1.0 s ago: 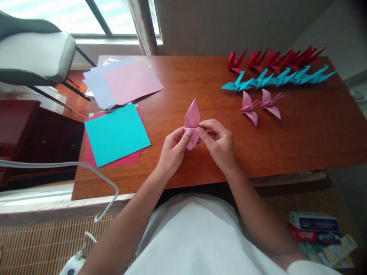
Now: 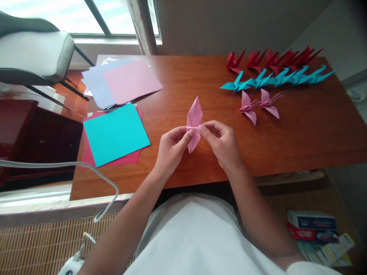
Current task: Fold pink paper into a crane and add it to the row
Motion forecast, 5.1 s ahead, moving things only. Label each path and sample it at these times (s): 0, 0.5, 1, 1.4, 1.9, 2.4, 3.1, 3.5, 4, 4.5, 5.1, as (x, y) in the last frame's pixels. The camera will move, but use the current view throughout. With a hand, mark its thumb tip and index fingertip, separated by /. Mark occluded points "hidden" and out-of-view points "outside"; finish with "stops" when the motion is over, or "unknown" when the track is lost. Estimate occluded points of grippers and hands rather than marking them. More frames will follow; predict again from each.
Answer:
left hand: (197, 131)/(199, 130) (197, 131)/(200, 131) (198, 133)/(199, 131) (198, 133)/(199, 132) (198, 133)/(197, 132) (197, 133)/(198, 132) (196, 131)/(198, 136) (196, 130)/(198, 136) (196, 131)/(200, 135) (197, 131)/(198, 138) (199, 133)/(200, 133)
right hand: (198, 128)/(198, 132) (198, 129)/(199, 131) (198, 129)/(198, 130) (199, 129)/(198, 130) (196, 129)/(198, 131) (195, 132)/(199, 131) (194, 134)/(199, 133) (194, 134)/(199, 133) (193, 135)/(200, 132) (194, 135)/(200, 133) (196, 133)/(202, 132)

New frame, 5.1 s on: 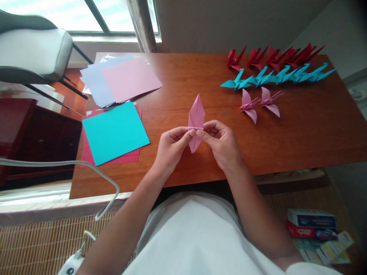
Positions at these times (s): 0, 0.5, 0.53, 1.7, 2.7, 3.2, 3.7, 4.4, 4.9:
left hand: (199, 131)/(200, 131) (205, 137)/(200, 139) (205, 137)/(201, 139) (207, 141)/(199, 142) stops
right hand: (196, 131)/(202, 131) (198, 130)/(205, 131) (198, 130)/(205, 131) (197, 130)/(201, 134) (199, 129)/(201, 135) (191, 131)/(196, 134) (191, 131)/(196, 135) (191, 129)/(195, 133) (197, 127)/(202, 134)

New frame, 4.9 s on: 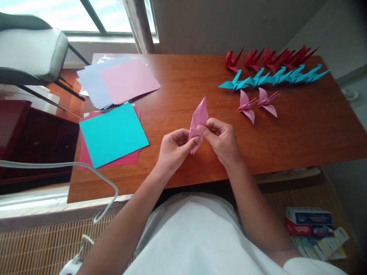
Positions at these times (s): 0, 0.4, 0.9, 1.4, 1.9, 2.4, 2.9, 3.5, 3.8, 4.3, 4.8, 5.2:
pink folded origami paper: (198, 125) (201, 120) (202, 120) (207, 120) (209, 119) (208, 118) (199, 119) (199, 128) (199, 131) (196, 143) stops
left hand: (206, 140)/(197, 144) (205, 138)/(199, 143) (205, 139)/(200, 143) (202, 134)/(203, 145) (205, 139)/(200, 143) (201, 135)/(198, 131) (200, 135)/(202, 132) (201, 135)/(204, 139) (201, 134)/(204, 140) (193, 133)/(198, 137) (198, 134)/(201, 136) (197, 134)/(200, 136)
right hand: (197, 128)/(201, 135) (202, 122)/(205, 132) (202, 122)/(204, 132) (200, 122)/(204, 131) (202, 120)/(205, 132) (210, 122)/(211, 134) (197, 130)/(195, 139) (198, 131)/(193, 126) (196, 135)/(192, 125) (199, 137)/(187, 134) (198, 135)/(193, 127) (201, 132)/(195, 129)

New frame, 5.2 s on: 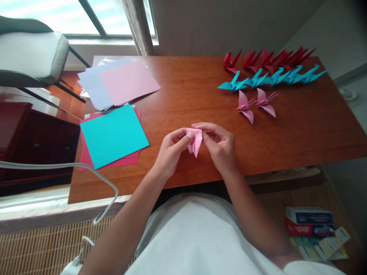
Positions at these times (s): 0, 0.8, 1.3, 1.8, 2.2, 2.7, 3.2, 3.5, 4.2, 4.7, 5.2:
pink folded origami paper: (195, 141) (193, 139) (193, 139) (197, 136) (197, 137) (196, 136) (197, 138) (199, 137) (194, 141) (200, 143) (202, 144)
left hand: (197, 134)/(200, 136) (197, 133)/(200, 135) (196, 133)/(201, 133) (199, 135)/(201, 130) (200, 135)/(197, 131) (198, 134)/(197, 127) (197, 133)/(196, 127) (196, 137)/(198, 127) (197, 134)/(199, 131) (194, 137)/(202, 132) (195, 140)/(203, 132)
right hand: (200, 132)/(195, 129) (202, 130)/(195, 128) (199, 130)/(195, 127) (201, 130)/(200, 129) (201, 131)/(203, 132) (200, 130)/(202, 132) (201, 129)/(203, 133) (203, 127)/(206, 130) (198, 132)/(200, 136) (202, 133)/(202, 134) (204, 134)/(203, 135)

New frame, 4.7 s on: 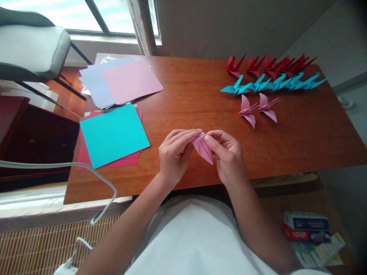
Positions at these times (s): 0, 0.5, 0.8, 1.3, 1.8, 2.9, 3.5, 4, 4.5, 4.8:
left hand: (197, 140)/(205, 135) (198, 143)/(207, 136) (198, 143)/(208, 136) (196, 141)/(204, 135) (201, 142)/(207, 135) (205, 139)/(209, 139) stops

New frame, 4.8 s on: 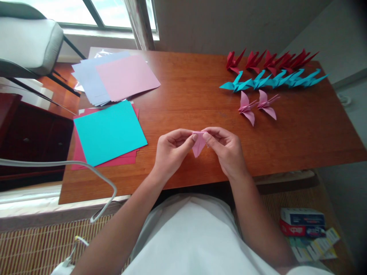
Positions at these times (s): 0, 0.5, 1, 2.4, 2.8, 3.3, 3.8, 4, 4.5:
pink folded origami paper: (198, 143) (198, 143) (199, 143) (199, 148) (202, 146) (199, 147) (205, 137) (205, 135) (203, 134)
left hand: (201, 136)/(200, 137) (201, 136)/(199, 137) (202, 136)/(201, 137) (203, 140)/(197, 144) (205, 140)/(202, 140) (201, 138)/(199, 142) (208, 142)/(206, 143) (207, 142)/(204, 145) (210, 142)/(203, 145)
right hand: (203, 135)/(202, 134) (203, 135)/(202, 137) (203, 136)/(203, 136) (201, 142)/(201, 144) (205, 139)/(206, 141) (202, 139)/(204, 142) (212, 129)/(211, 133) (213, 128)/(211, 131) (206, 133)/(205, 136)

